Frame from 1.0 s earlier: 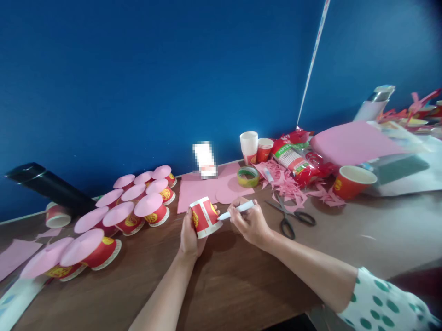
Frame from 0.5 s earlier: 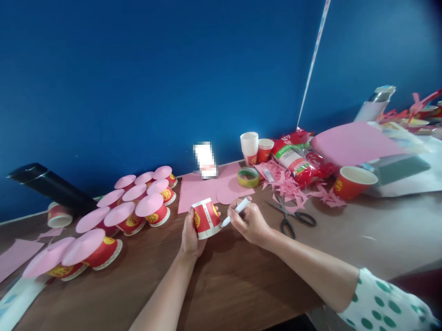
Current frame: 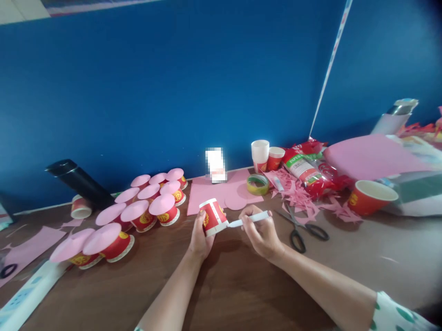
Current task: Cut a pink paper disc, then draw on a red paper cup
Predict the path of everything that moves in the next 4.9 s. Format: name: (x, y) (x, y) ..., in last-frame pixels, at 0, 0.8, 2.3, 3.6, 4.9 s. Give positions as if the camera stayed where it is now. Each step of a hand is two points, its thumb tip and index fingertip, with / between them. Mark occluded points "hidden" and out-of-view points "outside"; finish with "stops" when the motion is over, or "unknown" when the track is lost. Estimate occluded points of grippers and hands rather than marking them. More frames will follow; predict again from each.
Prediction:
white marker pen: (250, 219) (243, 224) (243, 222) (246, 216) hidden
left hand: (206, 209)/(216, 207) (215, 212)/(219, 207) (212, 212)/(215, 209) (207, 211)/(213, 210) (204, 209)/(213, 204)

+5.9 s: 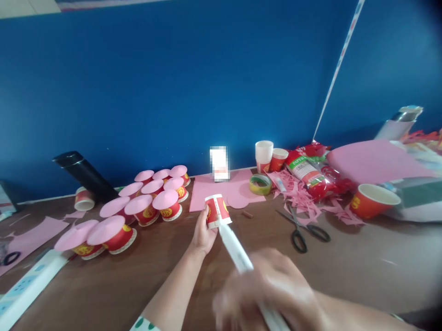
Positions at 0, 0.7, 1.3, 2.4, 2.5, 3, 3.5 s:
white marker pen: (249, 273) (247, 224) (246, 227) (245, 224) stops
right hand: (241, 294)/(226, 283) (242, 226)/(234, 214) (241, 228)/(238, 222) (240, 226)/(238, 222) stops

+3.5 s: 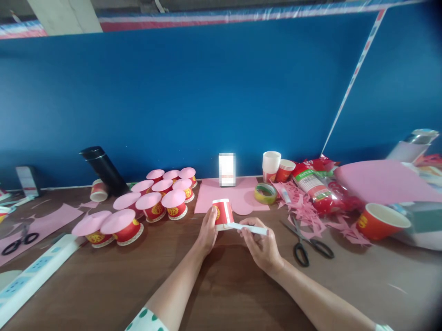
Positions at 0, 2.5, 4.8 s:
white marker pen: (249, 228) (255, 218) (252, 218)
right hand: (244, 229)/(242, 227) (250, 216)/(246, 213) (249, 219)/(246, 214)

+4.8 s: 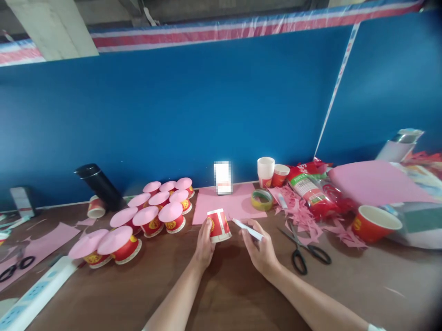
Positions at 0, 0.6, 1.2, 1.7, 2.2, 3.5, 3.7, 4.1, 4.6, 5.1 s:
white marker pen: (248, 229) (246, 237) (247, 236) (245, 236) (247, 236) (250, 233) (249, 233) (248, 235) (246, 238) (246, 239)
right hand: (245, 231)/(242, 225) (241, 239)/(238, 233) (242, 238)/(240, 235) (241, 238)/(239, 235) (242, 235)/(240, 235) (246, 232)/(242, 235) (246, 232)/(243, 235) (244, 234)/(240, 235) (241, 238)/(238, 238) (241, 239)/(237, 239)

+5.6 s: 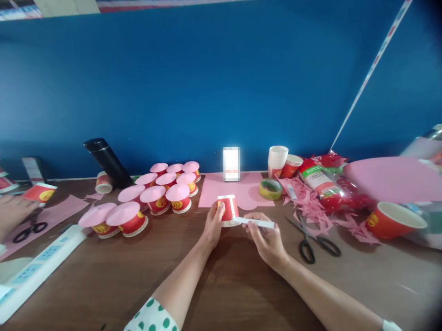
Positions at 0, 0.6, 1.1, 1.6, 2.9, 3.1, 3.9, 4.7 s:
right hand: (250, 222)/(245, 221) (251, 222)/(247, 225) (252, 221)/(247, 223) (253, 218)/(249, 220) (257, 216)/(253, 218) (254, 219)/(249, 221) (254, 219)/(249, 222) (257, 217)/(252, 220)

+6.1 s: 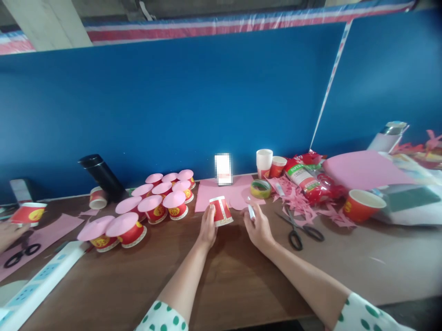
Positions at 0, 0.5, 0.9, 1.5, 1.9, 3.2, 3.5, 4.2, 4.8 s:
white marker pen: (251, 211) (248, 210) (247, 208) (239, 211) (240, 213) (248, 224) (248, 219) (247, 220) (244, 222)
right hand: (246, 214)/(245, 202) (249, 217)/(242, 201) (245, 215)/(240, 204) (244, 221)/(239, 211) (244, 217)/(238, 212) (243, 222)/(237, 215) (247, 220)/(241, 212) (243, 221)/(238, 217) (241, 222)/(235, 218)

